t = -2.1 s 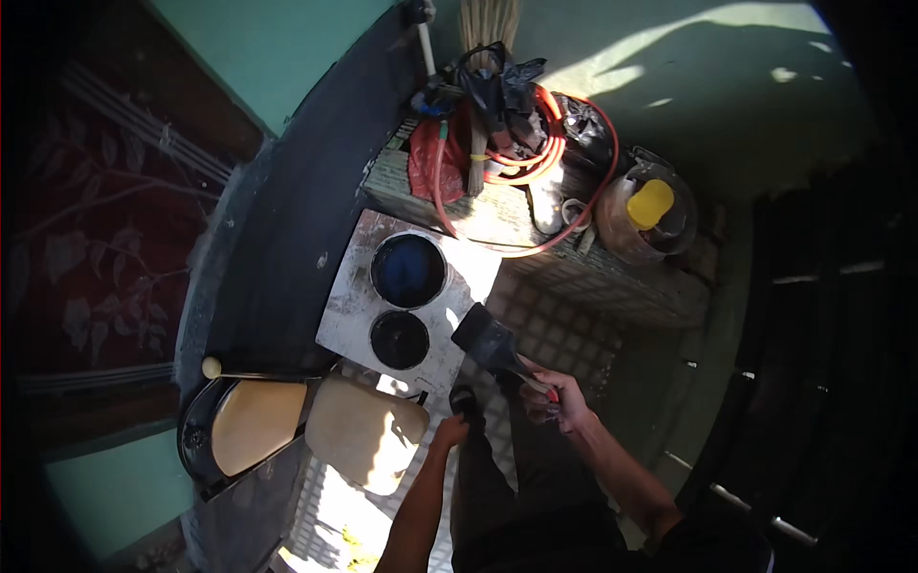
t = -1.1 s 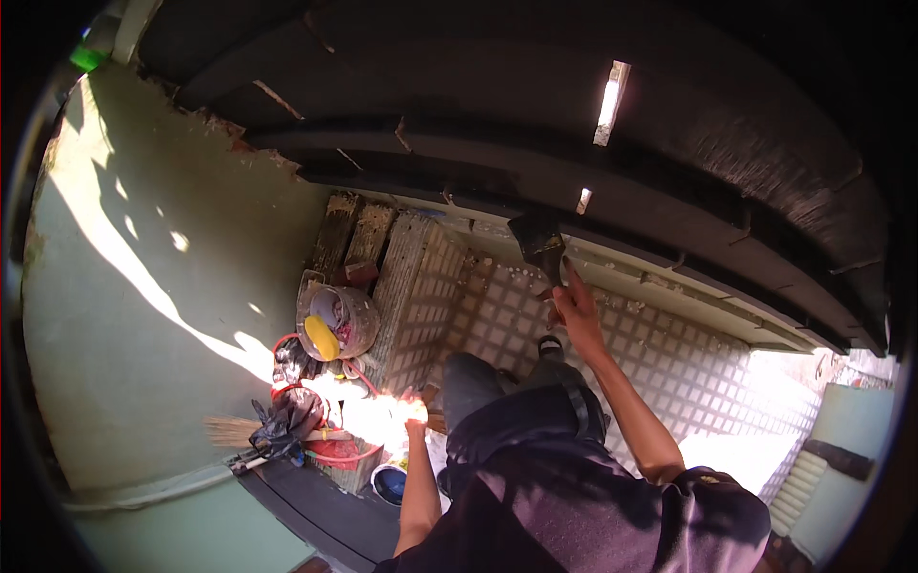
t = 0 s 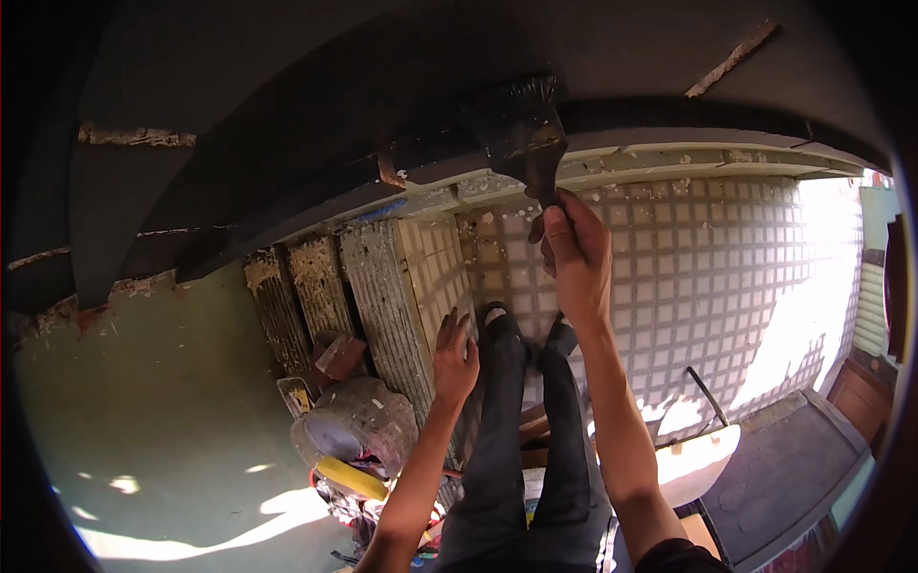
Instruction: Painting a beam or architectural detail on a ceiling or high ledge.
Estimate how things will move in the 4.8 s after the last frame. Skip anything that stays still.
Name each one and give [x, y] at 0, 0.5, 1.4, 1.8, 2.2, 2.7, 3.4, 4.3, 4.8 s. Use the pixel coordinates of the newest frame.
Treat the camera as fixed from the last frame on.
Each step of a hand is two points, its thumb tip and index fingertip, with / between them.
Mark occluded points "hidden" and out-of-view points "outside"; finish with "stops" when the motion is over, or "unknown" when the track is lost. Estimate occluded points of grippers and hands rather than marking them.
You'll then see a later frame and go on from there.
wide black paintbrush: [531, 155] [532, 158] [552, 90] [505, 103] [477, 101] [507, 126] [640, 144] [699, 135] [687, 118]
left hand: [469, 341]/[464, 315] [477, 342]/[473, 315] [495, 354]/[489, 329] [489, 354]/[483, 327] [488, 354]/[483, 328] [491, 352]/[487, 325] [495, 352]/[491, 325] [504, 229]/[513, 204] [490, 213]/[517, 195]
right hand: [544, 212]/[534, 207] [553, 218]/[549, 208] [576, 160]/[562, 128] [533, 194]/[527, 164] [502, 185]/[497, 148] [521, 201]/[519, 177] [656, 210]/[640, 180] [712, 197]/[693, 170] [715, 190]/[690, 164]

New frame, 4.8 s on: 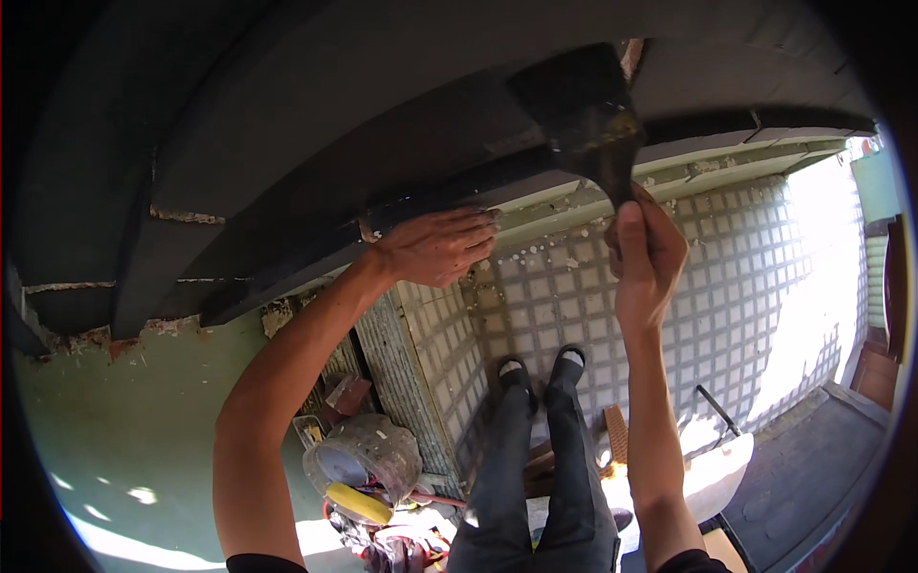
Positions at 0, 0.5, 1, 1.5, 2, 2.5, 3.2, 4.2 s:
wide black paintbrush: [598, 146] [601, 142] [583, 127] [604, 129] [628, 162] [623, 177] [569, 172] [580, 169]
left hand: [463, 257]/[485, 239] [441, 264]/[459, 246] [447, 269]/[462, 251] [439, 273]/[449, 252] [438, 279]/[441, 258] stops
right hand: [630, 204]/[613, 186] [619, 202]/[595, 188] [609, 189]/[592, 167] [631, 188]/[604, 174] [629, 221]/[652, 180] [622, 254]/[632, 200] [579, 247]/[579, 192] [598, 235]/[596, 187]

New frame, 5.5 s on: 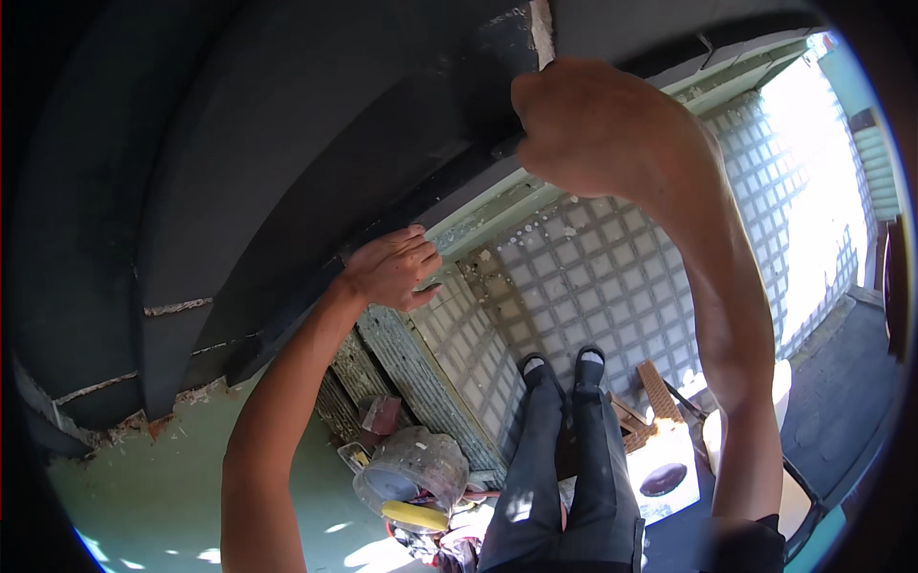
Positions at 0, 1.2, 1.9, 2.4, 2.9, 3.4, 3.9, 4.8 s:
wide black paintbrush: [505, 117] [498, 185] [482, 169] [484, 193] [438, 190] [489, 183] [458, 172] [419, 177]
right hand: [550, 137]/[555, 132] [527, 261]/[512, 198] [512, 253]/[502, 190] [521, 265]/[503, 206] [480, 256]/[463, 205] [516, 243]/[505, 202] [494, 246]/[471, 199] [456, 231]/[431, 193]

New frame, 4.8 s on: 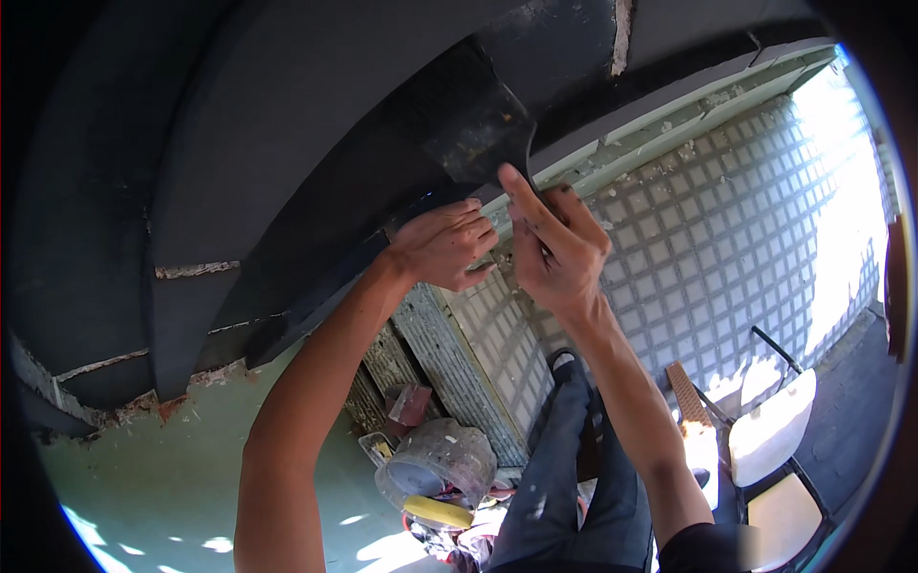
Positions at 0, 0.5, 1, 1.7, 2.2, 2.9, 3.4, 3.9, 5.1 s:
wide black paintbrush: [488, 143] [534, 144] [561, 68] [612, 107] [646, 134] [614, 119] [541, 175] [520, 187] [473, 221]
left hand: [488, 266]/[479, 238] [484, 268]/[477, 239] [480, 267]/[476, 242] [476, 269]/[471, 243] [475, 271]/[471, 245] [486, 268]/[480, 242] [491, 266]/[481, 239] [495, 265]/[485, 239] [470, 271]/[452, 238]
right hand: [520, 206]/[504, 160] [568, 206]/[558, 156] [595, 163]/[594, 105] [635, 176]/[633, 122] [681, 197]/[663, 148] [629, 192]/[619, 139] [582, 241]/[560, 191] [562, 276]/[544, 217] [506, 264]/[495, 225]

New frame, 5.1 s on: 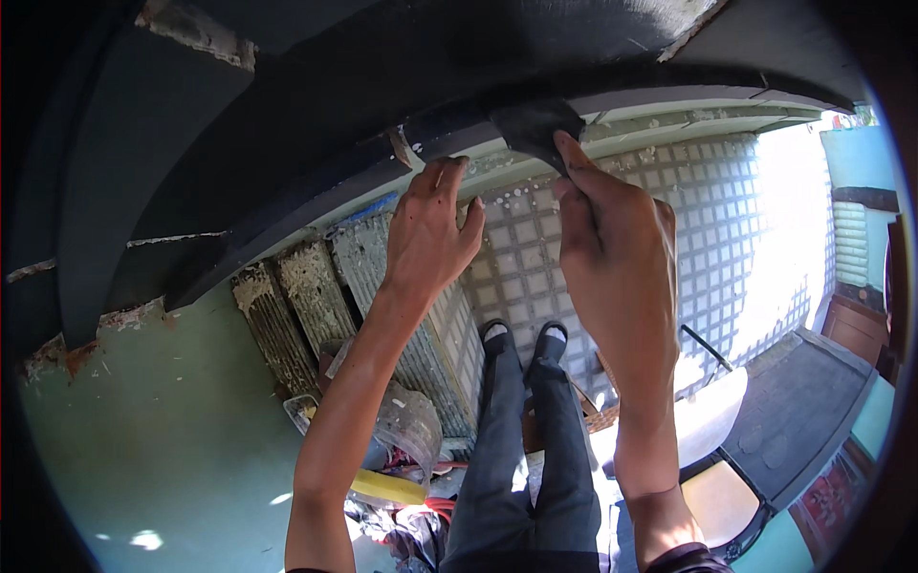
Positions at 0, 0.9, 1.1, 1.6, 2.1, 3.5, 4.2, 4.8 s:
wide black paintbrush: [545, 129] [484, 119] [493, 147] [456, 126] [514, 151] [493, 111] [559, 104] [597, 123]
left hand: [477, 201]/[464, 163] [443, 214]/[433, 169] [441, 217]/[429, 168] [436, 223]/[426, 169] [440, 227]/[430, 170] [461, 226]/[444, 155] [473, 229]/[447, 155] [466, 229]/[439, 159]
right hand: [575, 180]/[564, 140] [523, 174]/[508, 138] [522, 195]/[508, 164] [495, 197]/[476, 155] [539, 221]/[532, 164] [514, 192]/[514, 146] [562, 170]/[574, 127] [600, 174]/[612, 136]

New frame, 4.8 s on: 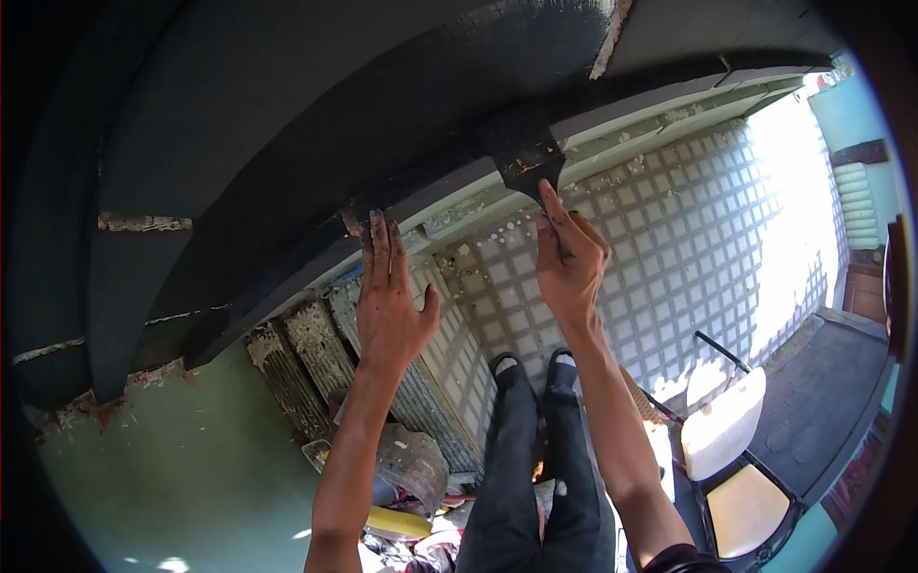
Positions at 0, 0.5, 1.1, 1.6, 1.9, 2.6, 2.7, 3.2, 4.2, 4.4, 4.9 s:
wide black paintbrush: [531, 163] [582, 139] [532, 157] [522, 159] [513, 171] [595, 127] [595, 142] [545, 154] [476, 194] [474, 185] [475, 255]
right hand: [544, 215]/[546, 174] [599, 193]/[603, 149] [575, 208]/[557, 167] [557, 210]/[544, 178] [552, 214]/[537, 181] [634, 169]/[617, 133] [638, 179]/[623, 147] [574, 215]/[560, 178] [520, 249]/[504, 215] [510, 242]/[489, 201] [504, 346]/[482, 300]

